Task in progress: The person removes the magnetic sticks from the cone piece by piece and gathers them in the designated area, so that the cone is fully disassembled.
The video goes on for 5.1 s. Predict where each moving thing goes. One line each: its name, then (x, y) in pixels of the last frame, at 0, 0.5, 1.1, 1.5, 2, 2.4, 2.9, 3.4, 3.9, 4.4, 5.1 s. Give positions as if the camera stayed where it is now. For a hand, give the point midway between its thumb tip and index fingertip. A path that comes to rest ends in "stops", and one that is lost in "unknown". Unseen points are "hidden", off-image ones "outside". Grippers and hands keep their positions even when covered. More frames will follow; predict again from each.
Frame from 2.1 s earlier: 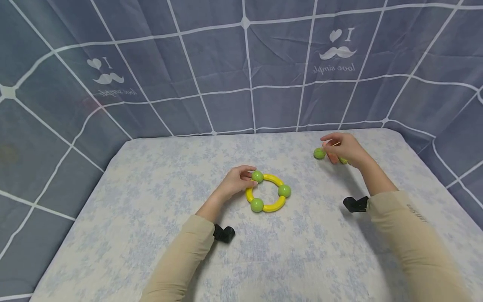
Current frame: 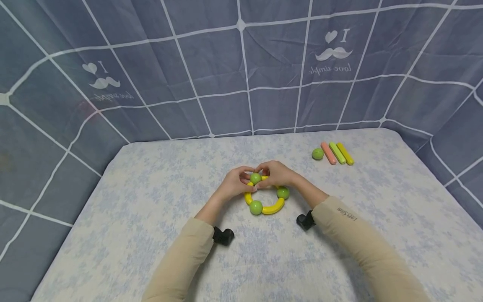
green magnetic ball: (255, 179) (256, 179) (256, 179) (263, 177) (271, 177) (280, 177) (288, 182) (293, 186) stops
green magnetic ball: (283, 193) (283, 193) (283, 194) (285, 198) (283, 203) (276, 206) (271, 204) stops
green magnetic ball: (256, 207) (256, 207) (255, 207) (255, 208) (250, 207) (242, 206) (238, 206) stops
curved yellow magnetic stick: (267, 179) (271, 182) (277, 185) (280, 188) (285, 191) (286, 194) (286, 199) (287, 202) stops
curved yellow magnetic stick: (274, 208) (274, 208) (274, 209) (273, 212) (268, 214) (259, 216) stops
curved yellow magnetic stick: (248, 195) (247, 195) (247, 196) (245, 196) (239, 196) (230, 198) (223, 200) (221, 203) stops
left hand: (254, 180) (249, 187) (250, 188) (246, 188) (240, 188) (229, 190) (222, 192) (219, 195) (218, 195) (218, 185) (277, 198)
right hand: (252, 181) (251, 181) (252, 182) (259, 180) (265, 180) (274, 180) (284, 183) (289, 187) stops

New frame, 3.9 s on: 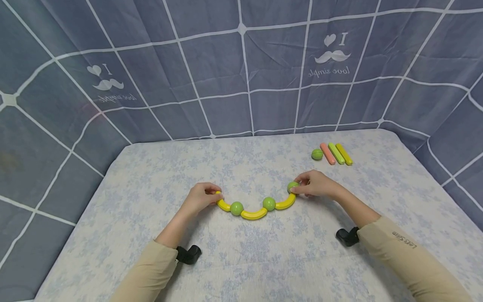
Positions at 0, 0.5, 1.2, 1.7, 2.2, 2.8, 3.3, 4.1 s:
green magnetic ball: (293, 187) (293, 186) (293, 187) (293, 187) (293, 187) (293, 186) (292, 185) (297, 177)
left hand: (219, 195) (219, 185) (278, 197) (285, 202) stops
right hand: (291, 188) (289, 185) (289, 186) (288, 187) (288, 188) (287, 185) (287, 184) (293, 175)

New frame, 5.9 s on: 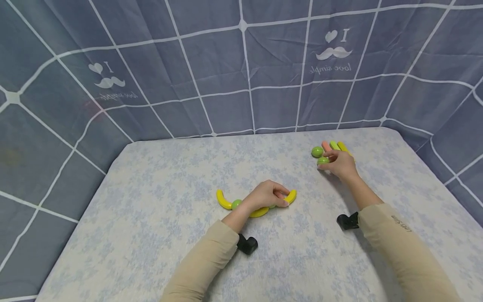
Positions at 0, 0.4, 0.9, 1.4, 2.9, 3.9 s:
left hand: (287, 199) (288, 200) (285, 198) (269, 196) (274, 203) (274, 203)
right hand: (319, 161) (319, 160) (319, 158) (314, 159) (281, 206) (282, 194)

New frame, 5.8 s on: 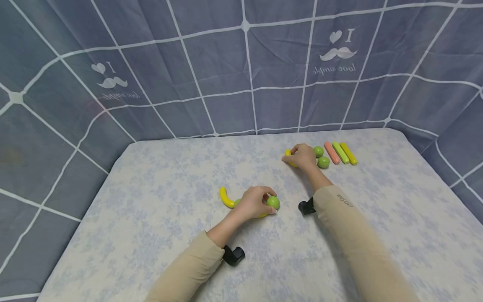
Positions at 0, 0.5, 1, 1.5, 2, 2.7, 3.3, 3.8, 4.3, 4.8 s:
green magnetic ball: (273, 203) (273, 202) (273, 203) (273, 203) (273, 203) (274, 199) (275, 195) stops
green magnetic ball: (238, 203) (238, 203) (238, 203) (238, 203) (238, 203) (238, 203) (249, 205) stops
left hand: (275, 205) (274, 205) (275, 205) (269, 200) (254, 209) (254, 215) (258, 213) stops
right hand: (286, 156) (287, 156) (287, 155) (280, 166) (274, 190) (268, 200) stops

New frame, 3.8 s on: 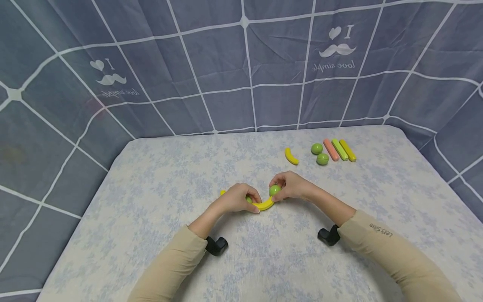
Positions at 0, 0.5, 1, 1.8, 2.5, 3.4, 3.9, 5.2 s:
green magnetic ball: (275, 191) (275, 190) (276, 190) (296, 175) (325, 173) stops
right hand: (269, 194) (269, 194) (270, 193) (291, 176) (319, 172) (323, 169) (323, 169) (323, 159)

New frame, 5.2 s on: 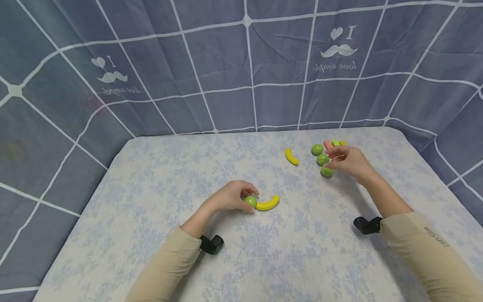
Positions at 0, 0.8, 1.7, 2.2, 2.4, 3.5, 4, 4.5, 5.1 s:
curved yellow magnetic stick: (269, 205) (267, 206) (268, 203) (267, 206) (267, 206) (277, 201) (285, 183) (285, 167) (284, 162)
right hand: (323, 160) (269, 195) (261, 207) (261, 210) (262, 210) (272, 205) (280, 182) (281, 167) (282, 162)

